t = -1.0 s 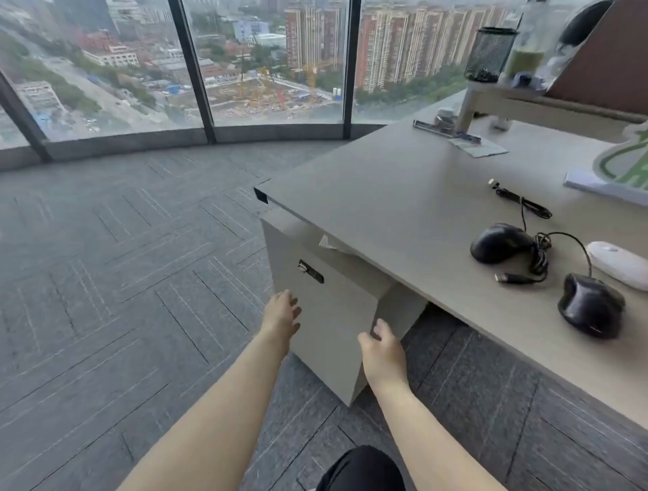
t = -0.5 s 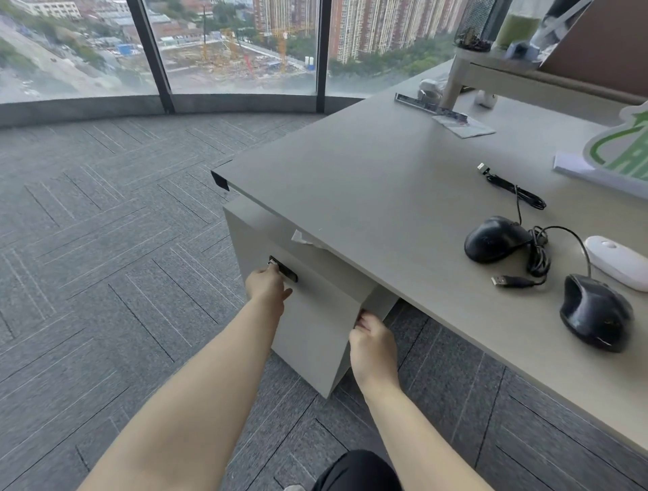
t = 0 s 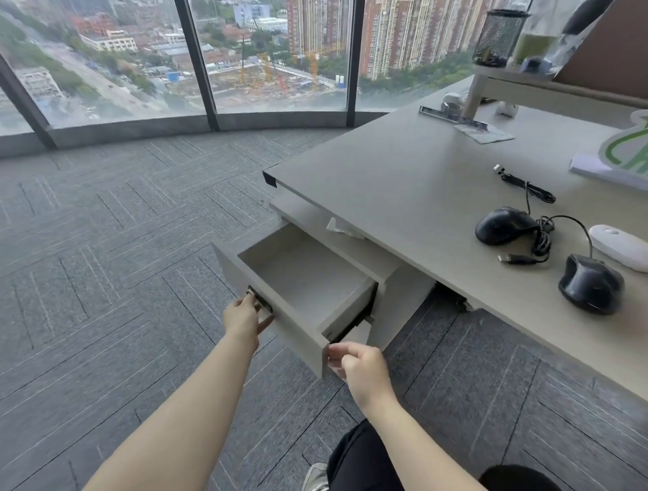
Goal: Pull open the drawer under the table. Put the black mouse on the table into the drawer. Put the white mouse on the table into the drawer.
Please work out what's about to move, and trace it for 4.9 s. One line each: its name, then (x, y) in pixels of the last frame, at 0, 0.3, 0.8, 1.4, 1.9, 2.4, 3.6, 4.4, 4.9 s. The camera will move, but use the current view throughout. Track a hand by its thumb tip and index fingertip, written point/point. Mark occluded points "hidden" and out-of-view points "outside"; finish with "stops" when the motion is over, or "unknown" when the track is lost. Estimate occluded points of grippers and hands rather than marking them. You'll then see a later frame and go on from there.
gray cabinet drawer: (294, 294) (267, 321) (253, 330) (271, 300) stops
black wired mouse: (504, 226) (504, 226) (504, 226) (503, 226) (479, 201) (326, 97) (264, 293) (268, 298) (268, 298)
black wired mouse with gray trim: (591, 284) (591, 284) (591, 284) (586, 276) (591, 251) (498, 131) (311, 297) (318, 298) (318, 298)
slim white wireless mouse: (621, 247) (621, 247) (621, 247) (621, 247) (621, 247) (621, 247) (621, 247) (621, 247) (604, 236)
left hand: (254, 298)/(257, 298) (201, 337)/(208, 335) (149, 359)/(150, 355) (509, 232)/(498, 208) (504, 208)/(492, 180) (343, 101)/(328, 39) (269, 284)/(257, 272) (647, 260)/(639, 226) (636, 264)/(636, 253)
right hand: (347, 366)/(323, 354) (299, 416)/(268, 419) (282, 433)/(252, 431) (556, 272)/(598, 254) (586, 266)/(611, 228) (475, 142)/(527, 70) (304, 287)/(308, 268) outside outside

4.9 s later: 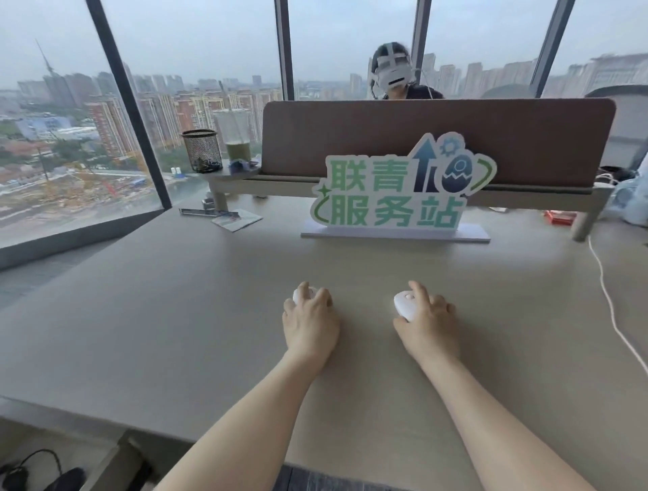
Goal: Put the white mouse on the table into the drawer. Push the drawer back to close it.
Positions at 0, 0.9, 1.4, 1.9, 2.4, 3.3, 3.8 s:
gray cabinet drawer: (59, 459) (59, 459) (59, 459) (59, 459) outside (40, 472) (74, 434)
slim white wireless mouse: (306, 298) outside outside outside outside hidden hidden
rounded white wireless mouse: (409, 306) outside outside outside outside hidden hidden
left hand: (326, 316)/(329, 304) outside outside outside outside outside (31, 452)/(57, 434)
right hand: (402, 321)/(413, 288) outside outside outside outside outside (113, 460)/(140, 450)

